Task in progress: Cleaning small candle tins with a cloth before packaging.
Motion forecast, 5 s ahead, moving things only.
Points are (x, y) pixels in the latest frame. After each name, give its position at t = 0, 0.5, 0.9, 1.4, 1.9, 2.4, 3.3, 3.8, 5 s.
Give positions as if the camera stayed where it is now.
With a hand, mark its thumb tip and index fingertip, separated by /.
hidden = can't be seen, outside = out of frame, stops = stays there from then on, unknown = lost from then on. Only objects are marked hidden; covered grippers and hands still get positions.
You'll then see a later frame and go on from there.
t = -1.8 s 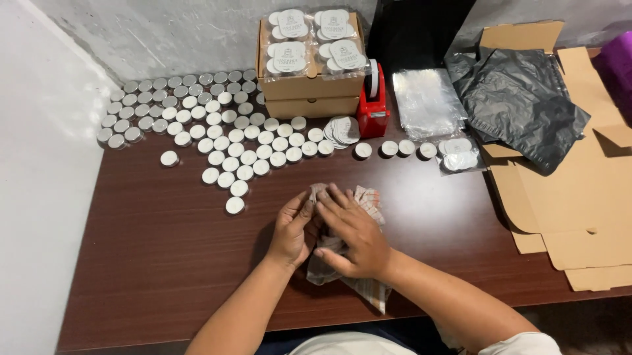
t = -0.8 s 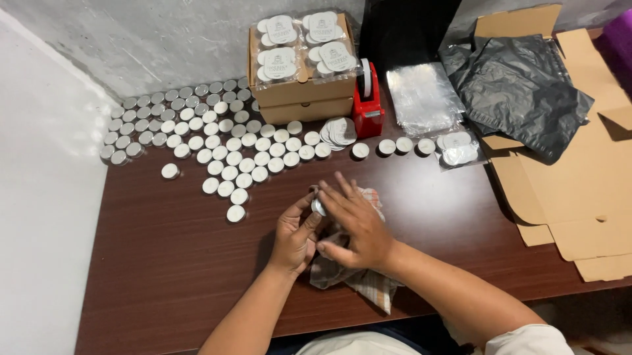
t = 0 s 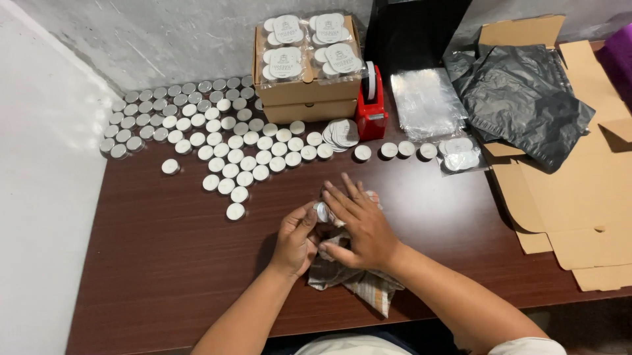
left hand: (315, 205)/(325, 198) (311, 204)/(321, 204) (315, 206)/(322, 212) (315, 208)/(327, 212) (323, 212)/(320, 193) (322, 215)/(319, 194) (322, 210)/(328, 197) (318, 208)/(328, 206) (332, 219)/(327, 193)
right hand: (318, 247)/(320, 196) (318, 252)/(319, 201) (310, 264)/(311, 206) (315, 253)/(319, 192) (318, 256)/(325, 190) (318, 255)/(325, 192) (317, 248)/(324, 185) (320, 257)/(323, 195) (330, 233)/(316, 210)

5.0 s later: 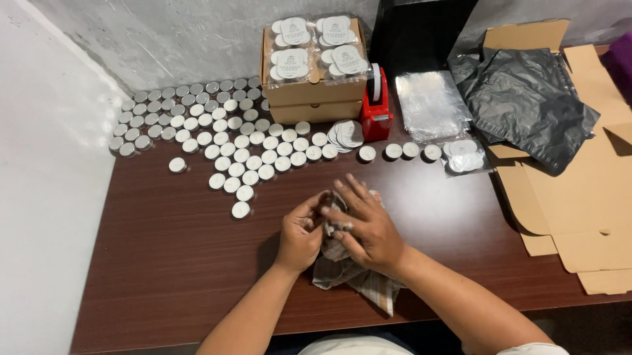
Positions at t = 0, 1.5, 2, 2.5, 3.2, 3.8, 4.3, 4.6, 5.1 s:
small silver tin with white candle: (327, 210) (333, 209) (335, 212) (328, 207) (337, 210) (336, 212) (340, 219) (341, 218) (334, 214)
left hand: (336, 218)/(332, 192) (333, 213)/(335, 198) (335, 216)/(335, 199) (328, 212)/(324, 197) (341, 216)/(338, 196) (341, 220)/(339, 198) (344, 226)/(335, 192) (346, 230)/(341, 195) (344, 222)/(338, 196)
right hand: (334, 231)/(321, 209) (348, 204)/(341, 202) (348, 206)/(342, 205) (348, 207)/(339, 208) (347, 209)/(342, 207) (349, 205)/(342, 203) (353, 205)/(346, 206) (349, 220)/(341, 221) (345, 218)/(337, 218)

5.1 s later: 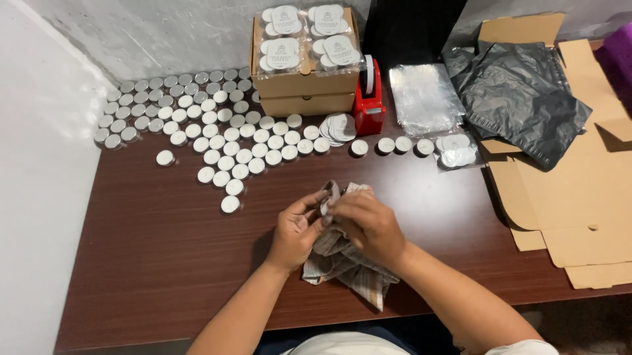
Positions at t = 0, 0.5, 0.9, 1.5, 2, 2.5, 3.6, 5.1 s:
left hand: (336, 216)/(330, 190) (318, 204)/(319, 187) (319, 202)/(319, 186) (323, 207)/(317, 195) (321, 204)/(321, 186) (327, 209)/(327, 188) (330, 205)/(330, 184) (326, 203)/(330, 186)
right hand: (336, 212)/(329, 213) (328, 210)/(323, 201) (341, 198)/(330, 197) (338, 212)/(326, 209) (336, 205)/(326, 201) (336, 210)/(329, 207) (344, 196)/(340, 193) (345, 196)/(339, 192)

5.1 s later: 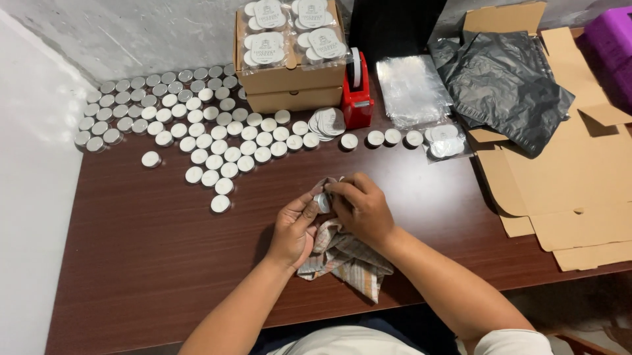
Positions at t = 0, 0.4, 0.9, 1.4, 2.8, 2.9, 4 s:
left hand: (317, 200)/(320, 183) (308, 199)/(312, 185) (316, 205)/(321, 189) (313, 199)/(317, 183) (321, 206)/(319, 187) (325, 213)/(314, 182) (313, 206)/(309, 185)
right hand: (335, 191)/(330, 188) (323, 209)/(316, 205) (331, 195)/(327, 188) (324, 204)/(318, 200) (333, 201)/(327, 198) (336, 198)/(327, 193) (327, 207)/(321, 208)

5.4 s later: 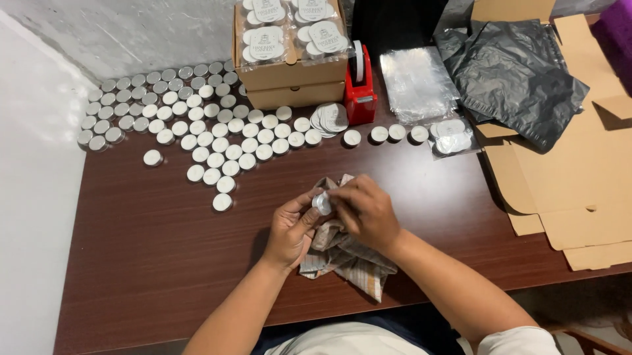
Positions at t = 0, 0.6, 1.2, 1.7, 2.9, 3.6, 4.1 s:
left hand: (321, 209)/(322, 190) (320, 205)/(321, 187) (323, 208)/(321, 189) (322, 204)/(322, 186) (314, 202)/(310, 188) (320, 207)/(323, 189) (309, 201)/(316, 186)
right hand: (337, 198)/(330, 193) (329, 205)/(323, 202) (334, 197)/(329, 192) (328, 207)/(323, 203) (326, 204)/(322, 200) (326, 211)/(320, 206) (353, 178)/(344, 173)

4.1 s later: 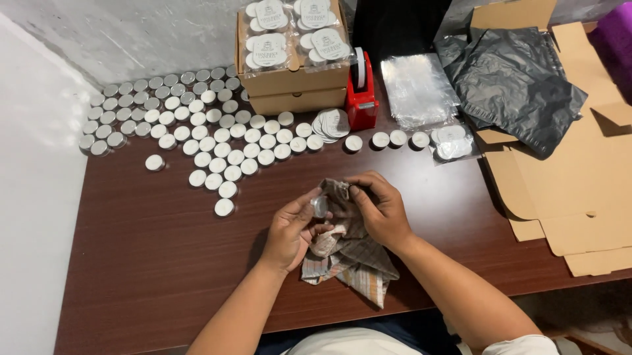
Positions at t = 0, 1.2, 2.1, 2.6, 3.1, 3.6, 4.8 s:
small silver tin with white candle: (319, 206) (313, 211) (327, 220) (347, 194) (420, 156) stops
small silver tin with white candle: (224, 207) (224, 207) (224, 207) (224, 207) (224, 207) (224, 207) (297, 205)
left hand: (311, 206)/(318, 191) (327, 221)/(313, 193) (332, 225)/(318, 188) (339, 235)/(312, 184) (344, 236)/(344, 216) (338, 231)/(339, 217) (299, 210)/(300, 184)
right hand: (355, 183)/(346, 178) (331, 212)/(322, 210) (336, 200)/(331, 195) (353, 190)/(346, 184) (425, 153)/(433, 148) (341, 198)/(338, 180) (354, 186)/(344, 170)

